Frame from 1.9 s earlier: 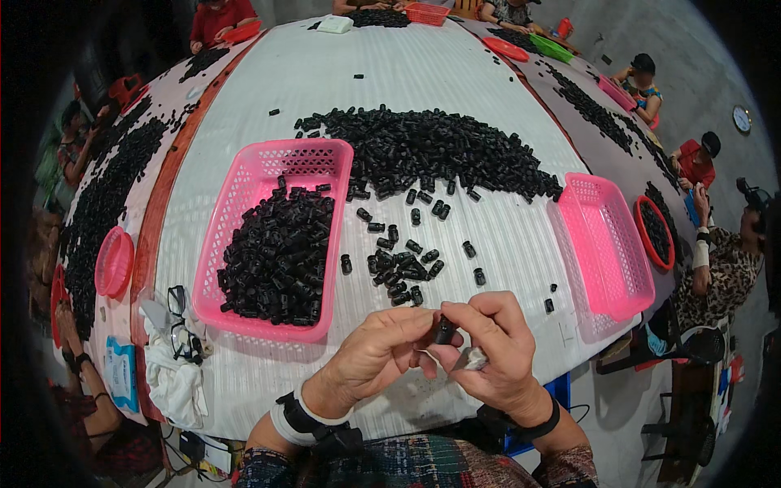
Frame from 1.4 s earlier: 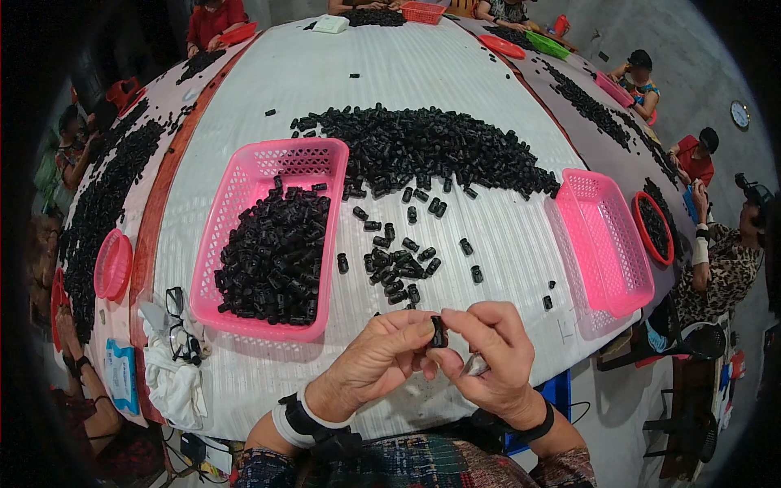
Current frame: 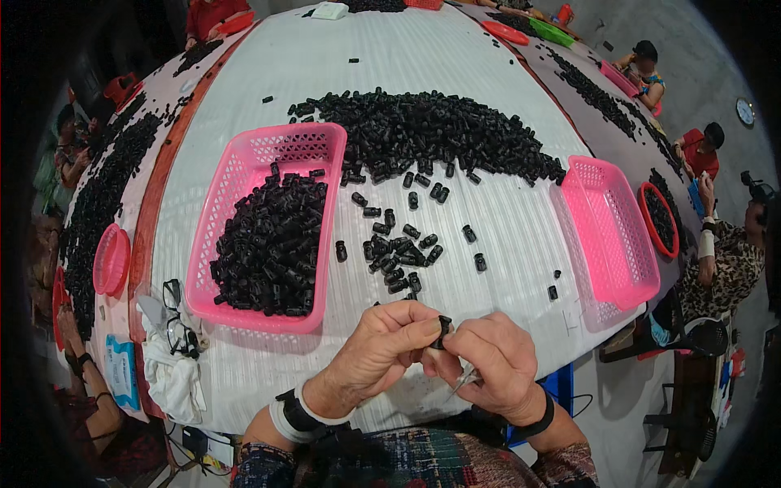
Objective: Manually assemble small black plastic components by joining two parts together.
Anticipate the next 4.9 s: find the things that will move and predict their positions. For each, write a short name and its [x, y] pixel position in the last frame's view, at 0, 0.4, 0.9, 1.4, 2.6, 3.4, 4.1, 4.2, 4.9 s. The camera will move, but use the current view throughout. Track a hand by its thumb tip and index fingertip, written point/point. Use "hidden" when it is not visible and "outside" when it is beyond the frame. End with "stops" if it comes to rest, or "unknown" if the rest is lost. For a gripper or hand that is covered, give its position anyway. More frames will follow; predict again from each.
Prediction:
small black plastic component: [442, 331] [444, 333] [444, 334] [446, 341] [440, 326] [442, 332] [442, 329] [442, 330] [438, 313]
small knife with wrapped handle: [467, 376] [481, 368] [477, 373] [460, 344] [477, 317] [449, 324] [446, 318] [446, 319] [483, 335]
left hand: [428, 321]/[443, 323] [430, 325]/[446, 325] [429, 325]/[447, 325] [436, 329]/[450, 336] [432, 313]/[441, 323] [434, 321]/[445, 328] [433, 320]/[443, 325] [435, 321]/[443, 325] [427, 303]/[439, 314]
right hand: [439, 358]/[451, 336] [437, 355]/[462, 331] [438, 353]/[458, 336] [468, 337]/[467, 338] [475, 314]/[475, 321] [450, 318]/[463, 327] [450, 314]/[461, 323] [450, 315]/[460, 324] [449, 341]/[472, 302]

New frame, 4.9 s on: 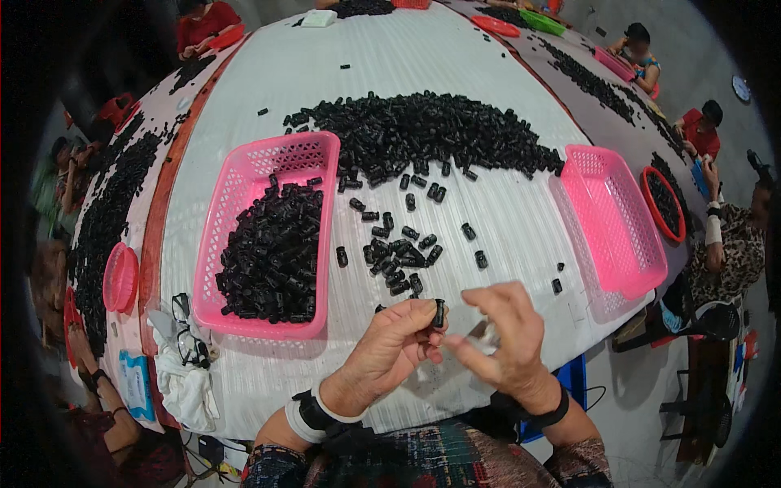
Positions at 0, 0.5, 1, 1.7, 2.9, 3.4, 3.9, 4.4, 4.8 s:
small black plastic component: [438, 314] [449, 320] [434, 314] [306, 241] hidden hidden hidden hidden hidden
small black plastic component: hidden hidden hidden hidden [414, 298] [417, 296] [417, 302] [418, 308] [433, 318]
small knife with wrapped handle: [483, 334] [470, 363] [460, 360] [460, 295] [465, 301] [458, 315] [462, 335] [456, 360] [446, 345]
left hand: [427, 304]/[440, 314] [437, 312]/[453, 317] [419, 303]/[439, 316] [287, 237]/[308, 248] [391, 302]/[406, 288] [401, 300]/[422, 293] [401, 295]/[424, 303] [403, 301]/[423, 315] [415, 307]/[435, 309]
right hand: [450, 342]/[470, 301] [453, 335]/[456, 318] [448, 336]/[443, 316] [446, 299]/[453, 289] [422, 317]/[427, 302] [423, 311]/[425, 292] [430, 319]/[430, 288] [437, 328]/[427, 311] [436, 345]/[427, 289]

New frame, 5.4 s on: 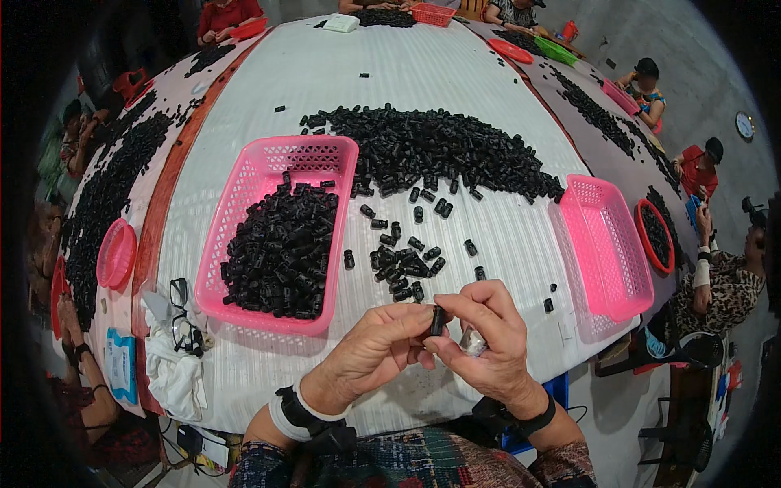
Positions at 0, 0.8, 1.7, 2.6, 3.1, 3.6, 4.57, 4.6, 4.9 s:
small black plastic component: [437, 321] [435, 323] [438, 333] [441, 333] [440, 333] [439, 330] [446, 343] stops
small knife with wrapped handle: [472, 343] [462, 371] [466, 372] [468, 371] [466, 370] [459, 364] [452, 335] stops
left hand: [423, 312]/[444, 318] [421, 318]/[438, 317] [426, 323]/[439, 325] [428, 323]/[444, 329] [429, 321]/[444, 327] [429, 319]/[442, 326] [438, 329]/[447, 341] stops
right hand: [431, 345]/[443, 300] [435, 348]/[444, 318] [431, 359]/[442, 341] [433, 354]/[451, 330] [438, 352]/[449, 331] [444, 360]/[448, 329] [455, 334]/[457, 335] stops

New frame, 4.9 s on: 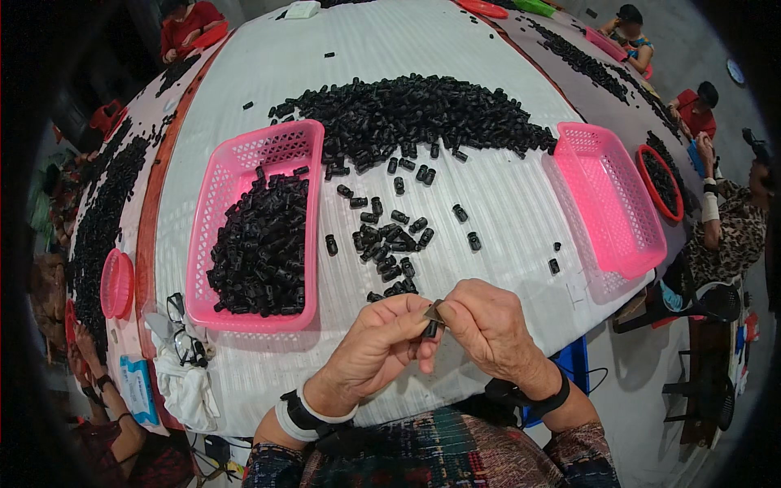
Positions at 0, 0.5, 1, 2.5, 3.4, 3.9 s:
small knife with wrapped handle: [437, 312] [432, 306] [436, 303] [434, 304] [450, 361] [461, 366]
right hand: [439, 310]/[446, 311] [438, 302]/[445, 308] [442, 296]/[446, 305] [439, 300]/[448, 305] [441, 338]/[439, 307] [440, 340]/[441, 318]

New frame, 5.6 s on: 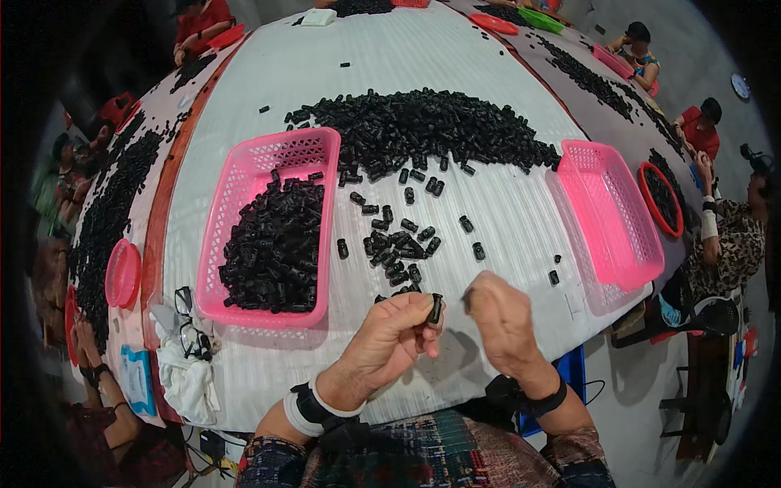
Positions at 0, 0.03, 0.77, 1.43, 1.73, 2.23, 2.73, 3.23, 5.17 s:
small black plastic component: [434, 309] [434, 308] [431, 303] [268, 228] hidden hidden hidden hidden hidden
small black plastic component: [414, 273] [414, 273] [414, 273] [414, 273] [414, 273] [414, 273] [425, 298] [424, 303] [433, 317]
small knife with wrapped handle: [467, 300] [467, 302] [455, 348] [443, 267] [417, 271] [418, 275] [469, 300] [451, 345] hidden
left hand: [425, 299]/[433, 310] [424, 298]/[433, 309] [417, 293]/[438, 302] [253, 225]/[271, 222] [255, 230]/[276, 223] [312, 236]/[332, 235] [405, 289]/[434, 291] [410, 296]/[432, 298] [421, 310]/[434, 311]
right hand: [460, 304]/[463, 307] [469, 298]/[470, 300] [434, 323]/[437, 303] [443, 279]/[443, 264] [426, 282]/[417, 261] [429, 286]/[426, 264] [428, 323]/[423, 279] [428, 323]/[432, 293] unknown

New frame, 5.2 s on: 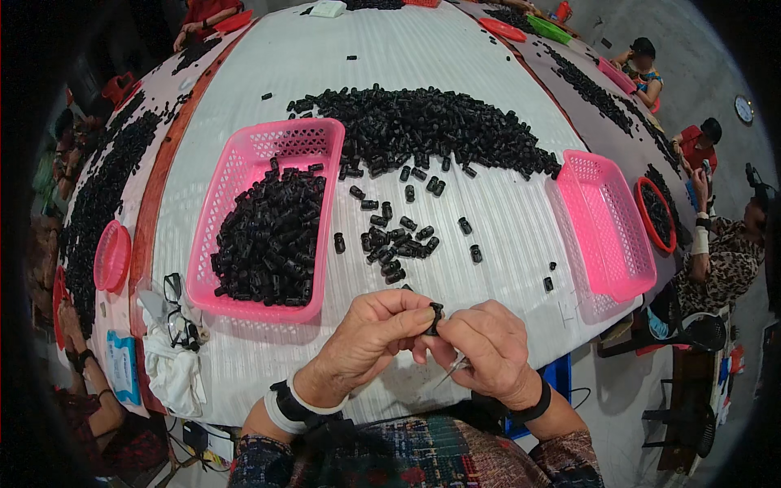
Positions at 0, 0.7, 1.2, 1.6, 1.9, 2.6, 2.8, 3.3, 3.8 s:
small knife with wrapped handle: hidden [468, 358] [446, 316] [444, 317] [442, 316] [439, 316] [439, 313] [438, 311] [433, 317]

